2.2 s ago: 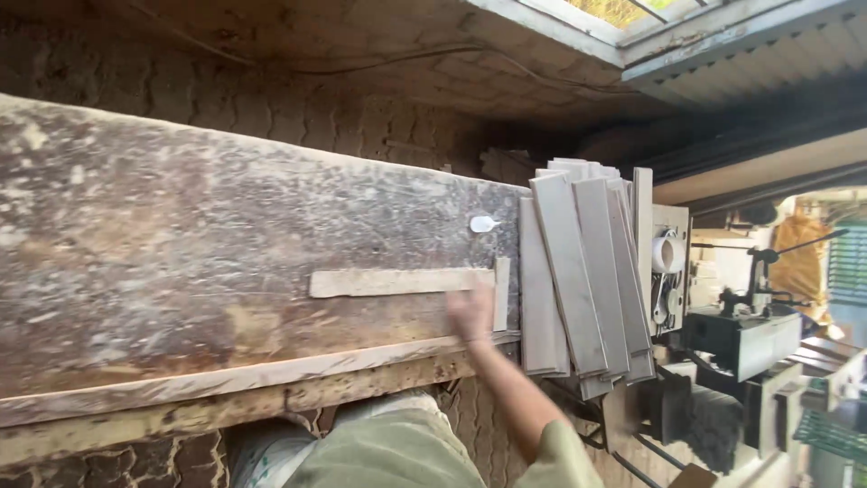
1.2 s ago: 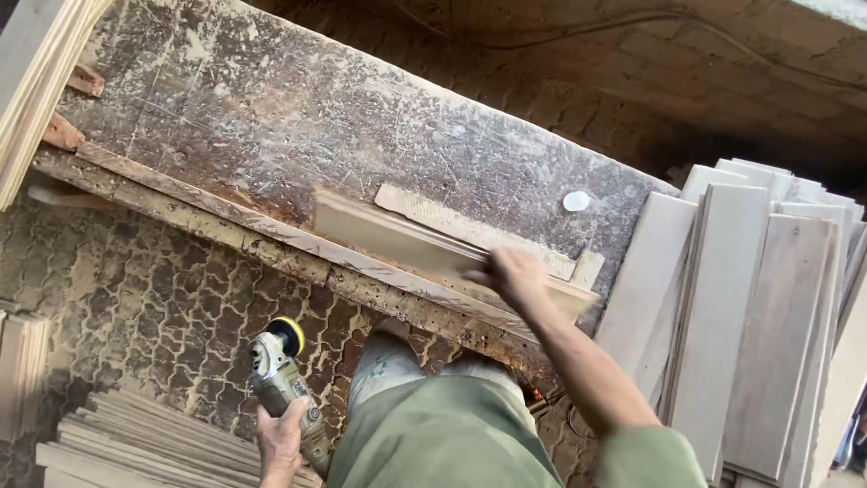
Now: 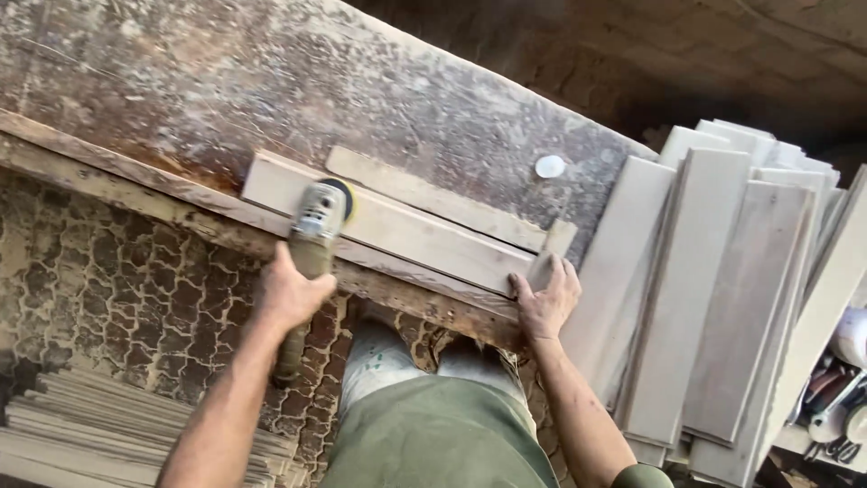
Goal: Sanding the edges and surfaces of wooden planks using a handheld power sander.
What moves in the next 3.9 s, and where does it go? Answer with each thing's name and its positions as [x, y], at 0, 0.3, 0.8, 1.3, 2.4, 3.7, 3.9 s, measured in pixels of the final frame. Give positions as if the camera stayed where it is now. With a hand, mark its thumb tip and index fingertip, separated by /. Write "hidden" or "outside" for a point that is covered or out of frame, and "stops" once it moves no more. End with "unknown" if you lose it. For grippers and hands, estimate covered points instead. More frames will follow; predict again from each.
handheld power sander with yellow pad: [312, 251] [466, 303] [370, 261] [349, 272] [338, 278] [475, 294] [500, 316]
left hand: [331, 282]/[300, 260] [467, 336]/[443, 298] [375, 301]/[349, 270] [364, 307]/[334, 276] [351, 318]/[324, 291] [475, 343]/[447, 299] [491, 354]/[474, 319]
right hand: [511, 279]/[554, 255] [571, 300]/[584, 288] [535, 275]/[548, 272] [536, 259]/[543, 268] [532, 256]/[547, 267] [591, 244]/[589, 248] [581, 248]/[583, 247]

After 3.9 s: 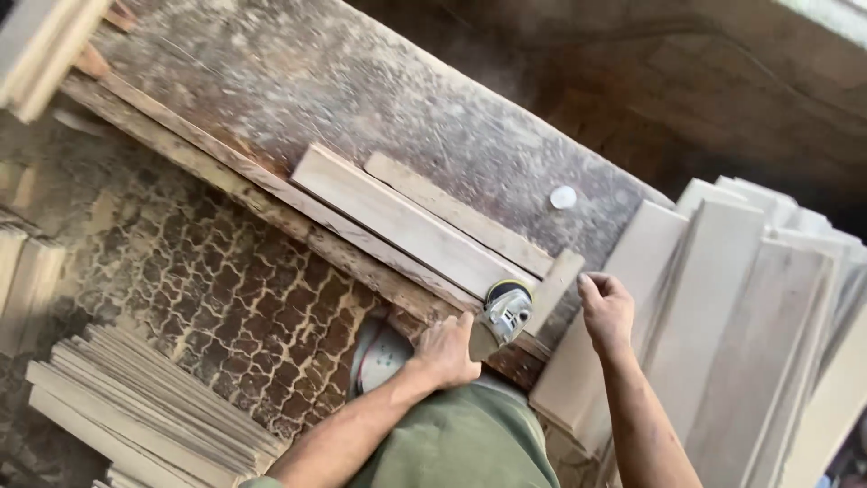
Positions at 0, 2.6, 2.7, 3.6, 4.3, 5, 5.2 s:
handheld power sander with yellow pad: [490, 329] hidden [207, 297] [187, 295] [263, 276] [325, 234] [401, 277]
pale wooden plank: [698, 332] [646, 327] [652, 335] [377, 218] [388, 222] [401, 235] [410, 229]
right hand: [581, 280]/[585, 280] [625, 368]/[720, 369] [631, 373]/[723, 373] [438, 248]/[443, 252] [418, 275]/[442, 229] [498, 328]/[502, 306] [498, 349]/[506, 335]

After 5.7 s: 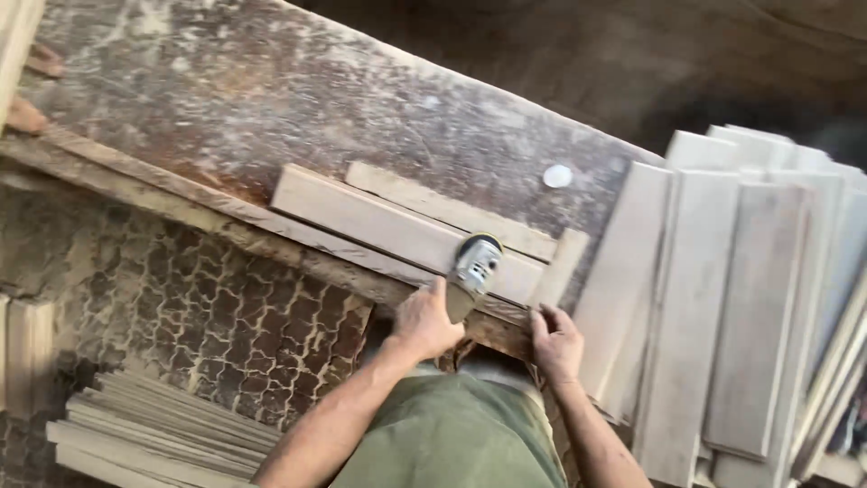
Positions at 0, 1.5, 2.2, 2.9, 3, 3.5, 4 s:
handheld power sander with yellow pad: [463, 291] [288, 260] [508, 336] [258, 260] [263, 255] [476, 330] [500, 329]
pale wooden plank: [406, 236] [385, 239] [387, 241] [380, 230] [382, 228] [398, 233] [403, 232]
left hand: [463, 321]/[445, 292] [306, 287]/[285, 268] [493, 366]/[486, 334] [281, 287]/[251, 265] [287, 283]/[255, 262] [469, 366]/[451, 332] [493, 365]/[475, 323]
right hand: [534, 315]/[539, 305] [531, 278]/[541, 268] [533, 272]/[543, 268] [534, 272]/[543, 267] [531, 269]/[540, 265] stops

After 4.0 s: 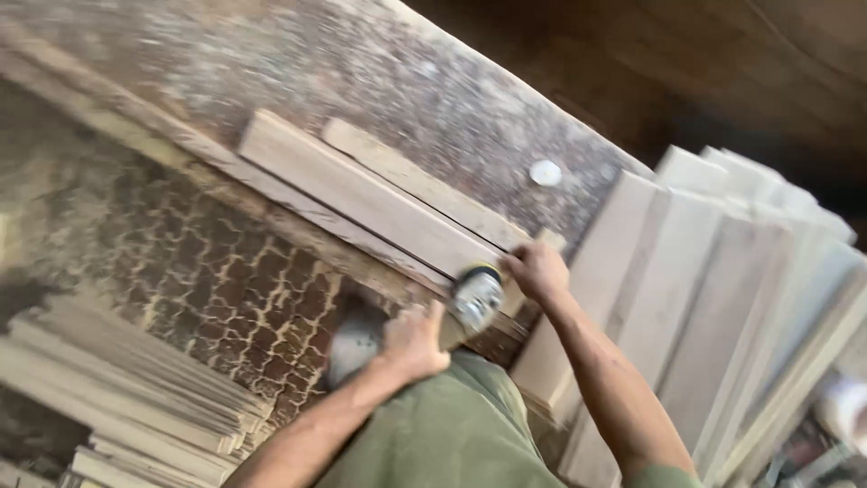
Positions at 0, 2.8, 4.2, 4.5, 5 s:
handheld power sander with yellow pad: [458, 320] [266, 339] [208, 258] [241, 184] [401, 275]
pale wooden plank: [373, 203] hidden outside stops
pale wooden plank: [664, 305] [646, 368] [385, 213] stops
left hand: [443, 355]/[434, 310] [273, 351]/[264, 348] [228, 282]/[211, 261] [262, 211]/[242, 194] [401, 310]/[382, 271]
right hand: [505, 261]/[508, 265] [639, 343]/[684, 359] [396, 242]/[404, 214] [476, 293]/[475, 272] [512, 322]/[525, 306]

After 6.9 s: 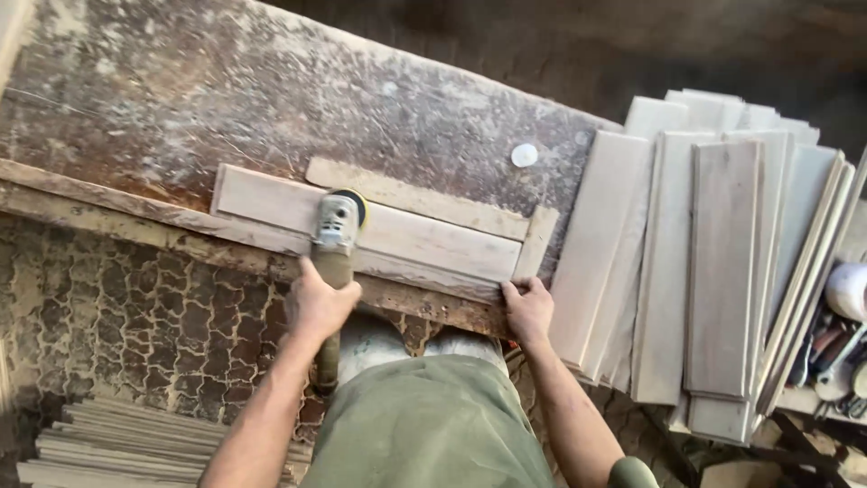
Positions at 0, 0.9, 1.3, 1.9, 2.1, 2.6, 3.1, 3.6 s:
handheld power sander with yellow pad: [332, 264] [321, 262] [270, 263] [426, 293] [289, 265] [298, 275] [457, 312] [209, 263]
left hand: [354, 289]/[318, 265] [337, 293]/[306, 268] [293, 287]/[257, 267] [422, 327]/[402, 288] [304, 299]/[274, 273] [322, 308]/[277, 278] [447, 344]/[433, 309] [237, 291]/[207, 273]
right hand: [504, 285]/[513, 283] [508, 253]/[516, 243] [509, 249]/[526, 255] [515, 246]/[528, 250] [519, 249]/[532, 253] [511, 247]/[525, 252] [513, 247]/[529, 251] [521, 244]/[535, 250]

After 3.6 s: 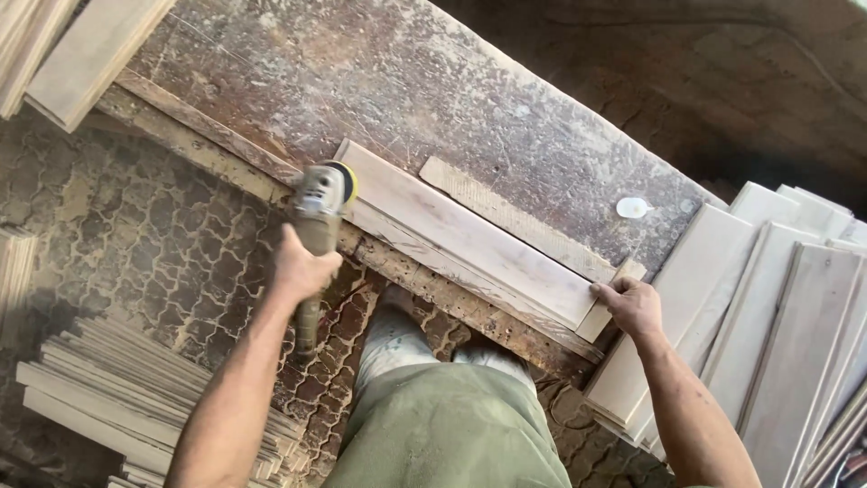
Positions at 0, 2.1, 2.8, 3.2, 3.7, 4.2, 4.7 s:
handheld power sander with yellow pad: [316, 230] hidden hidden hidden [310, 357] [328, 331] [375, 242]
pale wooden plank: [463, 237] [139, 47] [164, 75] stops
pale wooden plank: [680, 298] [680, 298] [680, 298] [678, 313] [647, 302] [477, 246] [484, 247]
right hand: [594, 290]/[605, 299] [304, 13]/[326, 27] [338, 196]/[346, 180] [634, 326]/[707, 338] [640, 352]/[637, 347] [489, 236]/[489, 235] [536, 313]/[535, 292]

